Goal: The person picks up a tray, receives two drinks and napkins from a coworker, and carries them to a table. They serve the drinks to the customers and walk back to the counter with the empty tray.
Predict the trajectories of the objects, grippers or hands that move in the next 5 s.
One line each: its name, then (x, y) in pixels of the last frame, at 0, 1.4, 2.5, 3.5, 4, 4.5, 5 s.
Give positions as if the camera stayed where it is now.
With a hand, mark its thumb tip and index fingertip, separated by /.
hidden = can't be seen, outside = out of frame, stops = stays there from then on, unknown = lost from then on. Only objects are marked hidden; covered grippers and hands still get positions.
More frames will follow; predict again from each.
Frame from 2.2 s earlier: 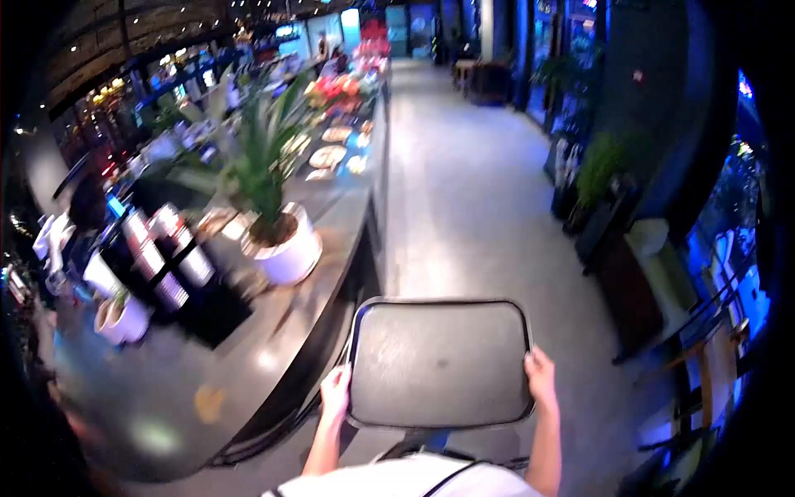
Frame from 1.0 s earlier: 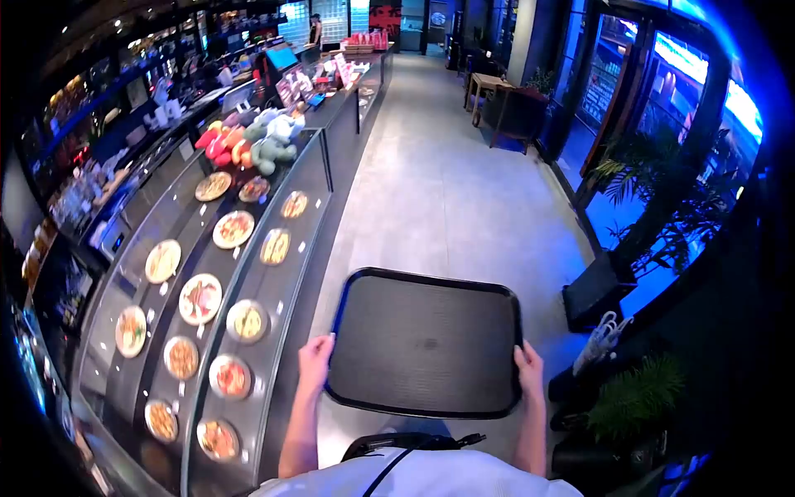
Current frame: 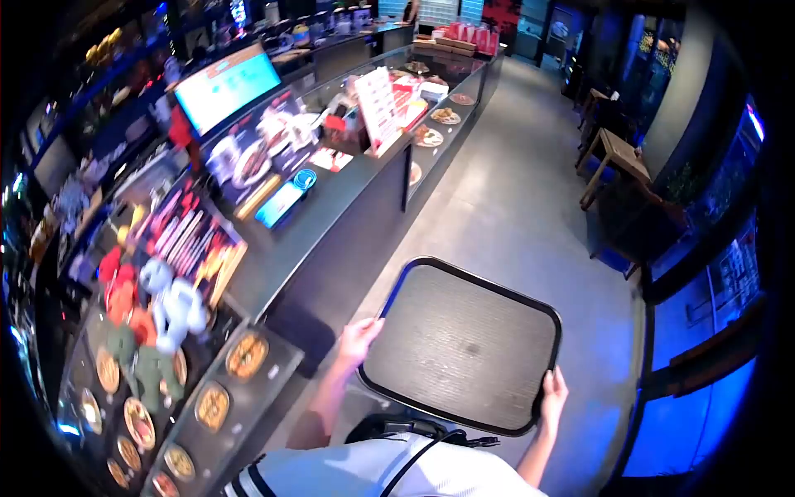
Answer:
black serving tray: (461, 347) (535, 87) (533, 59) (517, 47) (502, 43) (497, 46) (495, 45)
left hand: (379, 324)/(382, 324) (513, 77)/(513, 80) (520, 55)/(521, 56) (513, 45)/(513, 46) stops
right hand: (548, 372)/(551, 362) (558, 96)/(558, 97) (547, 63)/(546, 65) (525, 47)/(524, 48) (500, 40)/(499, 41) (486, 41)/(485, 42) (485, 42)/(484, 42)

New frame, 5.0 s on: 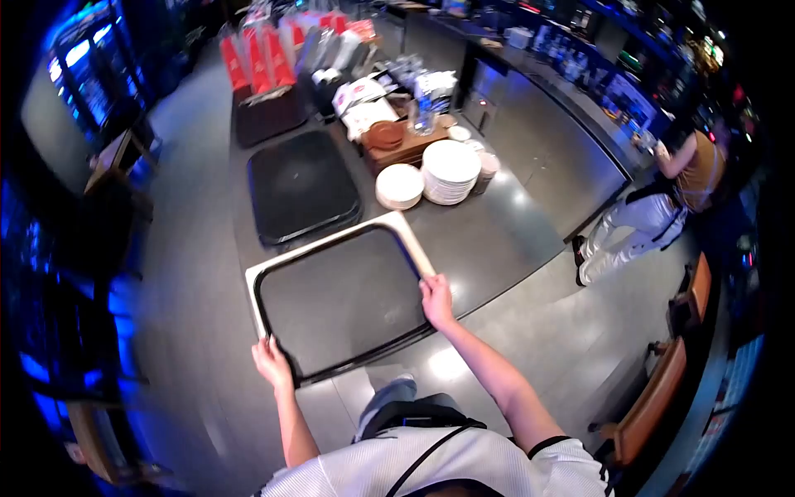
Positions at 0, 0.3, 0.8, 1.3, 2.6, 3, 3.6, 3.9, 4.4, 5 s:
left hand: (272, 339)/(267, 339) (262, 333)/(247, 328) (597, 261)/(598, 255) (497, 318)/(490, 323) (581, 296)/(578, 301) (582, 289)/(578, 294) (581, 283)/(577, 288) (593, 291)/(589, 296) (558, 324)/(553, 325) (591, 372)/(590, 369)
right hand: (420, 284)/(422, 279) (498, 267)/(493, 258) (738, 291)/(743, 291) (738, 229)/(742, 221) (720, 165)/(723, 163) (722, 173)/(722, 172) (663, 157)/(661, 156) (606, 246)/(604, 247) (579, 237)/(579, 237) (542, 283)/(537, 282)

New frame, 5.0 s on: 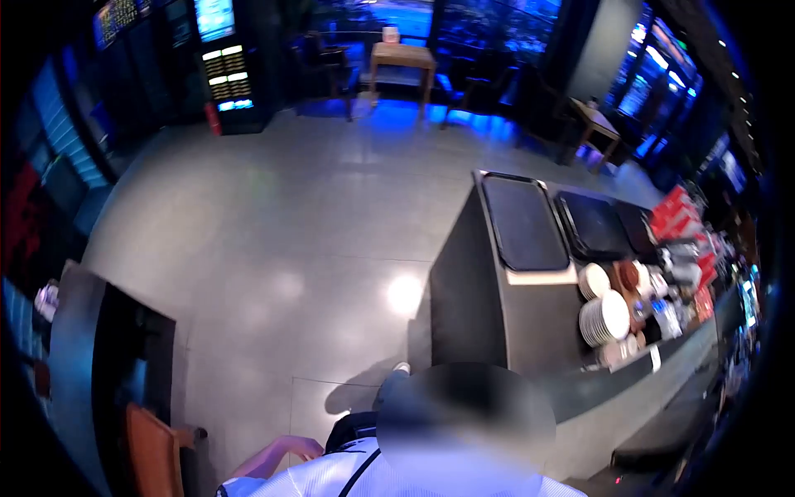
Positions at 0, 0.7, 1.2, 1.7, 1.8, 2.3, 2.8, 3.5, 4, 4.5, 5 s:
left hand: (322, 430)/(324, 433) (375, 342)/(379, 345) (395, 263)/(394, 269) (418, 262)/(415, 268) (428, 274)/(424, 281) (445, 306)/(443, 312) (452, 299)/(449, 306) (537, 314)/(550, 317) (511, 408)/(506, 418) (470, 416)/(468, 416) (485, 403)/(482, 400)
right hand: (453, 439)/(454, 439) (471, 329)/(470, 330) (432, 398)/(426, 395) (414, 405)/(409, 399) (422, 413)/(418, 407) (414, 434)/(420, 426) (424, 427)/(421, 422) (428, 432)/(420, 436) (468, 410)/(466, 406) (456, 423)/(453, 434) (458, 431)/(457, 432)

